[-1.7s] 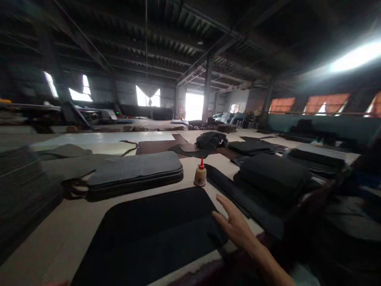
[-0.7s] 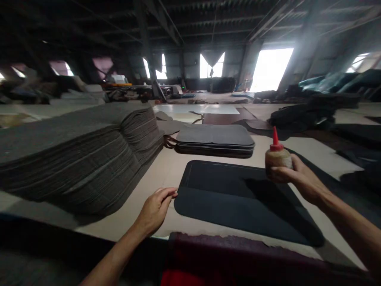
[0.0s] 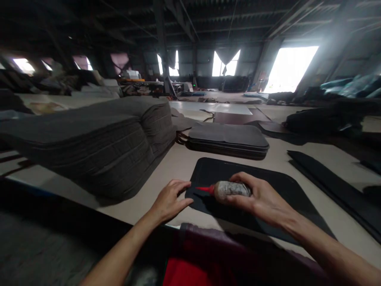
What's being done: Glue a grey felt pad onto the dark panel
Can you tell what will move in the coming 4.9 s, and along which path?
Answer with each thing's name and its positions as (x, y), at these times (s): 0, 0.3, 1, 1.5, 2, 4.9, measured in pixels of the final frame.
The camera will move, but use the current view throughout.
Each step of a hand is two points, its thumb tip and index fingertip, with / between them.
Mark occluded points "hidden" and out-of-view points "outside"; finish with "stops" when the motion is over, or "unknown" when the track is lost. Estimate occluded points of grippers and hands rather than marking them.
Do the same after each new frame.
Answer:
glue bottle with red nozzle: (227, 191) (217, 193) (206, 185) (215, 182) (261, 188) (311, 169)
right hand: (228, 197)/(229, 186) (219, 198)/(219, 189) (209, 190)/(209, 182) (222, 188)/(218, 183) (267, 192)/(261, 187) (314, 185)/(327, 182)

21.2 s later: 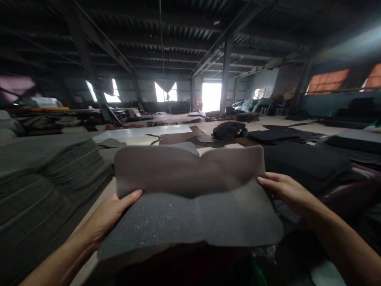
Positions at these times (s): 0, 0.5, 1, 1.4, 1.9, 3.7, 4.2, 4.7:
grey felt pad: (193, 199) (187, 205) (177, 184) (183, 201) (184, 205) (186, 207) (186, 207) (183, 205)
left hand: (147, 192)/(144, 191) (138, 200)/(138, 200) (126, 177)/(127, 178) (141, 198)/(139, 200) (140, 199)/(137, 201) (138, 205)/(138, 208) (138, 207)/(138, 208) (137, 209)/(145, 209)
right hand: (255, 181)/(251, 179) (241, 185)/(239, 185) (229, 164)/(228, 164) (227, 185)/(227, 188) (228, 188)/(228, 190) unknown

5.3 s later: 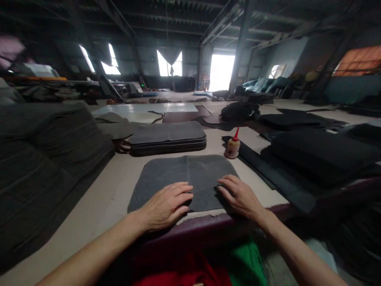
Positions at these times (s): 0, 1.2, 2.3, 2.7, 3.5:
right hand: (221, 187)/(217, 182) (213, 171)/(222, 161) (200, 183)/(202, 169) stops

